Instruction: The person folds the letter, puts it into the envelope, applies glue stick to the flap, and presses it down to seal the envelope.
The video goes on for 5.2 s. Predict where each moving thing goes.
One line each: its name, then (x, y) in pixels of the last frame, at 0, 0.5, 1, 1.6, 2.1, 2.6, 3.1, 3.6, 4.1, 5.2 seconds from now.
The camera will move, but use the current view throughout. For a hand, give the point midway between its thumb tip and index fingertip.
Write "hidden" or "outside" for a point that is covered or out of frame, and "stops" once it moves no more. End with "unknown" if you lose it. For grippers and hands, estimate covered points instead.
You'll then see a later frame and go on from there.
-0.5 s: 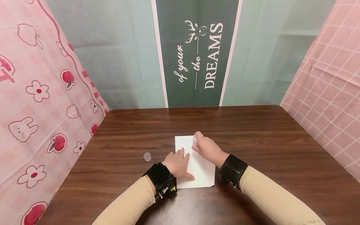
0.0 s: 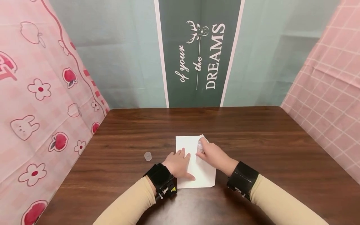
white glue stick: (200, 148) (196, 143) (199, 141) (199, 148) (197, 145) (200, 159) (196, 143) (193, 143) (185, 144) (155, 143)
left hand: (195, 168) (196, 168) (196, 168) (195, 168) (196, 168) (196, 169) (199, 154) (199, 144) (190, 144) (158, 141)
right hand: (201, 150) (198, 145) (200, 144) (199, 150) (198, 148) (201, 156) (203, 146) (200, 148) (207, 149) (209, 150)

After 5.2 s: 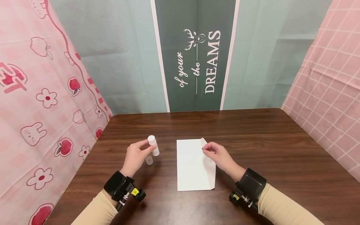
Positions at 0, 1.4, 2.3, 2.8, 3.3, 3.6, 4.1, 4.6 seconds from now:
white glue stick: (154, 146) (133, 154) stops
left hand: (157, 144) (135, 154) (133, 150) (164, 152) (189, 170) (191, 172) (196, 173) (197, 172)
right hand: (207, 152) (208, 153) (209, 153) (213, 152) (221, 148) (220, 153) (216, 155) (211, 158)

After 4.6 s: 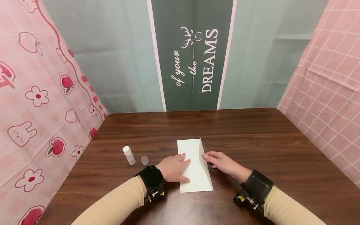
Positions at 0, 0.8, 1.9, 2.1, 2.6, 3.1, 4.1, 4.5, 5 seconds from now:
right hand: (207, 158) (204, 169) (200, 167) (200, 166) (199, 163) (200, 160) (202, 147) (200, 154) (200, 164)

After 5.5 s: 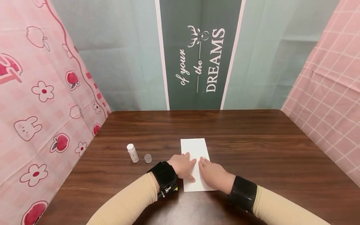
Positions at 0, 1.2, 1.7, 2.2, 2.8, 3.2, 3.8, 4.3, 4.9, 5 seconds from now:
right hand: (206, 170) (217, 194) (213, 183) (205, 169) (203, 161) (204, 151) (206, 148) (203, 161) (203, 169) (205, 170)

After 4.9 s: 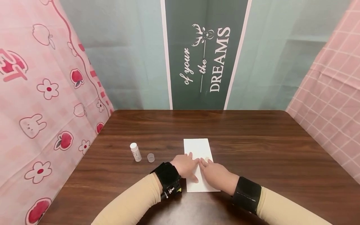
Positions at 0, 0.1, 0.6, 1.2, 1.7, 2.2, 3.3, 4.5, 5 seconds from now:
left hand: (202, 172) (202, 173) (202, 173) (202, 173) (202, 173) (203, 173) (202, 173) (149, 132) (137, 139)
right hand: (206, 170) (208, 171) (214, 179) (221, 189) (222, 193) (222, 194) (224, 197) stops

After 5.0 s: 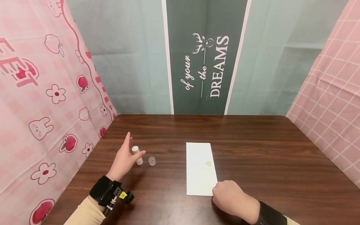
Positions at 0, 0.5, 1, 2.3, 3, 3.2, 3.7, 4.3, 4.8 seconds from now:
white glue stick: (137, 156) (138, 155) (138, 156) (168, 143) (184, 142) (189, 143) (196, 143) stops
left hand: (138, 142) (140, 149) (140, 154) (172, 143) (189, 141) (194, 142) (200, 142) stops
right hand: (224, 200) (224, 201) (224, 200) (214, 176) (204, 155) (203, 152) (207, 150) stops

